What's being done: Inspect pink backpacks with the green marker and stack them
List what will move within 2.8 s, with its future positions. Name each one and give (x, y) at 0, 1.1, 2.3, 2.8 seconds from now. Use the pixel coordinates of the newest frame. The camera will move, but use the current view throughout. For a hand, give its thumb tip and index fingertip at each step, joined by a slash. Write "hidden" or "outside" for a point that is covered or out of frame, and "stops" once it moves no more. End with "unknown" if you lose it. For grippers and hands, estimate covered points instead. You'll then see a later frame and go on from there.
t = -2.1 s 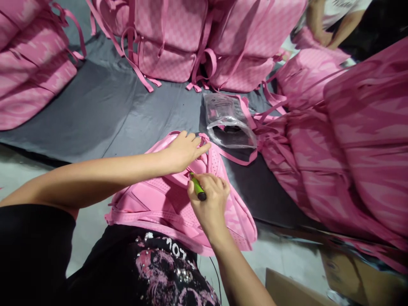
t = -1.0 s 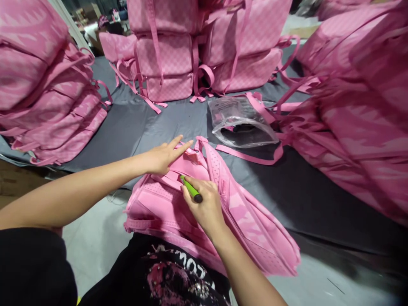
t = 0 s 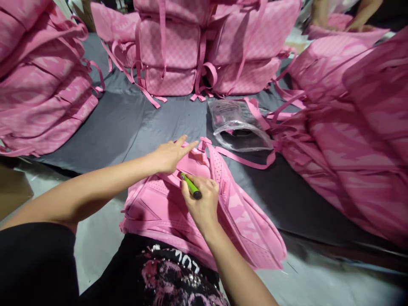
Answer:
green marker: (191, 186) (186, 178) (244, 198) (209, 183)
pink patterned backpack: (19, 21) (194, 211) hidden hidden
black and pink tag: hidden hidden (215, 178) (188, 177)
left hand: (172, 165)/(196, 143) (172, 165)/(195, 144) (216, 163)/(208, 162) (163, 179)/(157, 153)
right hand: (182, 181)/(182, 177) (182, 179)/(177, 176) (244, 179)/(234, 166) (205, 181)/(197, 178)

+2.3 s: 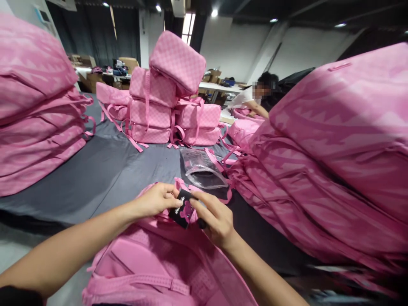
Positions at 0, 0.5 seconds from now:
green marker: (201, 223) (182, 216)
black and pink tag: (184, 209) (166, 212)
left hand: (183, 198)/(179, 198) (144, 214)/(140, 191)
right hand: (201, 209)/(193, 199) (179, 215)/(173, 212)

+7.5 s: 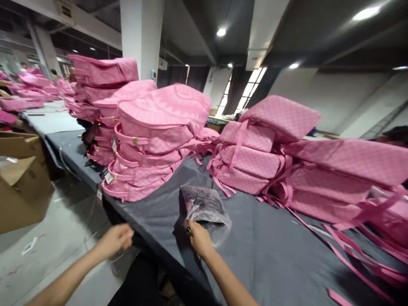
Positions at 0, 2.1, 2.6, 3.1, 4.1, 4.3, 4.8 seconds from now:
green marker: (189, 230) (198, 261) (217, 280) (239, 302) (246, 275) (246, 275) (246, 271)
pink patterned backpack: (164, 110) (191, 237) (201, 238) (198, 264) (181, 248) stops
clear plastic bag of tags: (205, 212) (256, 221) stops
left hand: (140, 220)/(137, 230) (194, 291)/(195, 259) (236, 260)/(232, 254) (225, 228)/(222, 220) (218, 257)/(216, 245) stops
right hand: (195, 235)/(187, 222) (206, 265)/(197, 251) unknown

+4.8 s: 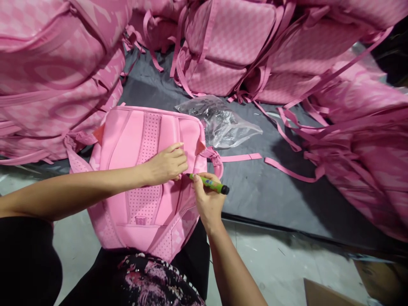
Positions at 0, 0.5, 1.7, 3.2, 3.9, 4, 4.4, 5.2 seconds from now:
green marker: (209, 183) (203, 182) (194, 209) (194, 185) (197, 187) (193, 186) stops
pink patterned backpack: (150, 178) (149, 183) (171, 231) (174, 208) stops
left hand: (185, 176)/(180, 168) (180, 175)/(180, 163) (174, 171)/(192, 136) (179, 156)/(201, 136) (179, 159)/(201, 136) (179, 158)/(201, 136) (181, 160)/(200, 136) (173, 164)/(199, 136)
right hand: (195, 175)/(196, 178) (193, 176)/(193, 176) (185, 201)/(184, 188) (189, 187)/(182, 183) (188, 187)/(182, 184) (188, 185)/(182, 180) (185, 183)/(181, 182) (188, 184)/(184, 185)

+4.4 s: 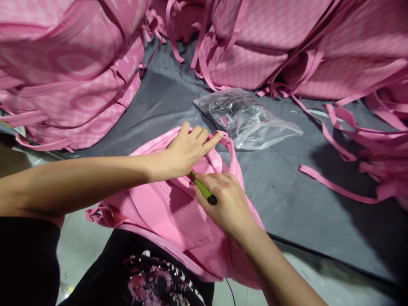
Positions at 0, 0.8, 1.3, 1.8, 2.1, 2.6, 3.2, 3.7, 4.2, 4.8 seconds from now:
green marker: (203, 189) (205, 190) (197, 185) (200, 187) (196, 190) (189, 176) (189, 178) (250, 146) (268, 157) (301, 177)
pink patterned backpack: (185, 206) (185, 208) (196, 217) (201, 216) (200, 213) (200, 212) (192, 211) (183, 200) (188, 193) (179, 206)
left hand: (195, 159)/(221, 133) (186, 163)/(219, 133) (175, 160)/(212, 130) (176, 150)/(207, 132) (176, 148)/(209, 130) (173, 148)/(209, 129) (174, 144)/(208, 129) (171, 143)/(204, 130) (171, 143)/(203, 130) (173, 155)/(207, 127)
right hand: (198, 185)/(193, 183) (201, 187)/(196, 187) (189, 183)/(186, 171) (194, 182)/(190, 172) (188, 186)/(183, 176) (184, 175)/(180, 164) (181, 172)/(177, 160) (261, 146)/(254, 140) (247, 135)/(242, 133) (294, 149)/(278, 154)

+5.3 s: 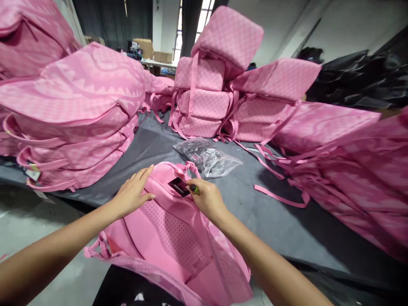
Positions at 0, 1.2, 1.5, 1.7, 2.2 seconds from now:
green marker: (193, 189) (159, 176) (161, 180) (161, 187) (206, 206)
pink patterned backpack: (172, 238) (165, 221) (164, 214) (163, 214) (173, 222)
right hand: (193, 191)/(184, 186) (155, 181)/(152, 183) (157, 183)/(153, 179) (160, 189)/(158, 188) (192, 204)/(187, 204)

